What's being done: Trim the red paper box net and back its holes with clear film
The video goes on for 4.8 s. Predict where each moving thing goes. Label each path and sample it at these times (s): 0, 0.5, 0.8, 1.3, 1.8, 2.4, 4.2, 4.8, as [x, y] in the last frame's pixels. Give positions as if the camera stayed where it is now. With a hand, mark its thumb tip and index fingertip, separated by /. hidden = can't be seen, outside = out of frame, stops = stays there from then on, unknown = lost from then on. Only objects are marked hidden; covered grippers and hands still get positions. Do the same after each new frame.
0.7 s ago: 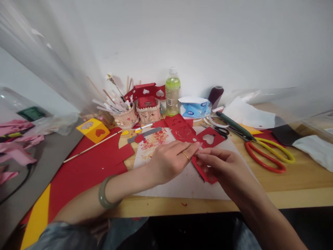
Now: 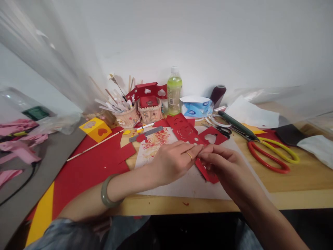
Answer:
small clear film square: [199, 154] [197, 154] [195, 154] [192, 145] [193, 148] [209, 161] [209, 166] [209, 169]
left hand: [197, 155]/[203, 147] [198, 147]/[204, 153] [200, 148]/[205, 150] [189, 135]/[191, 139] [191, 143]/[193, 146] [209, 169]/[211, 167] [202, 178]/[201, 180] unknown
right hand: [198, 154]/[202, 161] [200, 157]/[202, 163] [201, 158]/[203, 163] [245, 121]/[246, 125] [240, 115]/[243, 112] [227, 152]/[228, 165] [217, 161]/[215, 164] [217, 162]/[214, 165]

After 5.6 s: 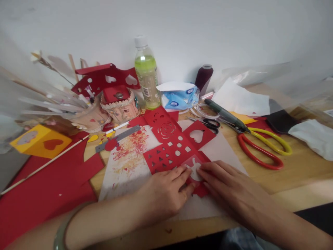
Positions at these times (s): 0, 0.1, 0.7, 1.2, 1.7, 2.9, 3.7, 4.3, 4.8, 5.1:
left hand: [188, 192]/[193, 183] [188, 194]/[192, 183] [186, 198]/[191, 183] [187, 201]/[192, 184] [187, 201]/[194, 185] [184, 202]/[192, 187] [179, 198]/[188, 188] [181, 200]/[189, 187] unknown
right hand: [212, 183]/[198, 177] [214, 185]/[199, 178] [197, 186]/[189, 177] [200, 188]/[192, 183] [200, 172]/[189, 165] [215, 202]/[198, 184] [203, 190]/[189, 180] [198, 185]/[197, 190] [196, 182]/[197, 187] [196, 181]/[196, 186]

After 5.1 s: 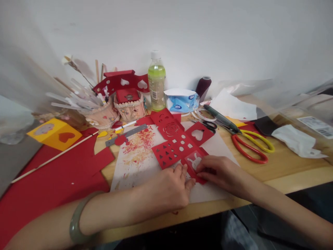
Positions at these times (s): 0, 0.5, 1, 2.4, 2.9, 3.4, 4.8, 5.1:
red paper box net with cutouts: [182, 144] [182, 144] [182, 144] [182, 144] [182, 144] [183, 144] [193, 147] [193, 147]
large clear film sheet: [251, 92] [251, 92] [251, 92] [251, 92] [251, 92] [251, 92] hidden [290, 47]
left hand: [185, 188]/[192, 178] [186, 189]/[192, 178] [186, 188]/[192, 178] [186, 187]/[193, 178] [186, 185]/[196, 184] [153, 125]/[161, 121] [144, 138]/[142, 129] [158, 133]/[157, 125]
right hand: [198, 172]/[198, 176] [198, 173]/[199, 176] [200, 169]/[198, 174] [232, 105]/[234, 101] [227, 123]/[226, 121] [204, 133]/[201, 135] unknown

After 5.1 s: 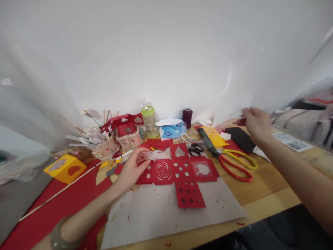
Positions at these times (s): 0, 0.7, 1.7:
large clear film sheet: [239, 87] [254, 83] [196, 130]
white paper sheet: hidden [205, 133] [202, 139]
left hand: [149, 160]/[148, 152] [193, 136]/[196, 132] [154, 129]/[153, 132]
right hand: [242, 106]/[240, 106] [274, 94]/[257, 94] [242, 143]/[238, 138]

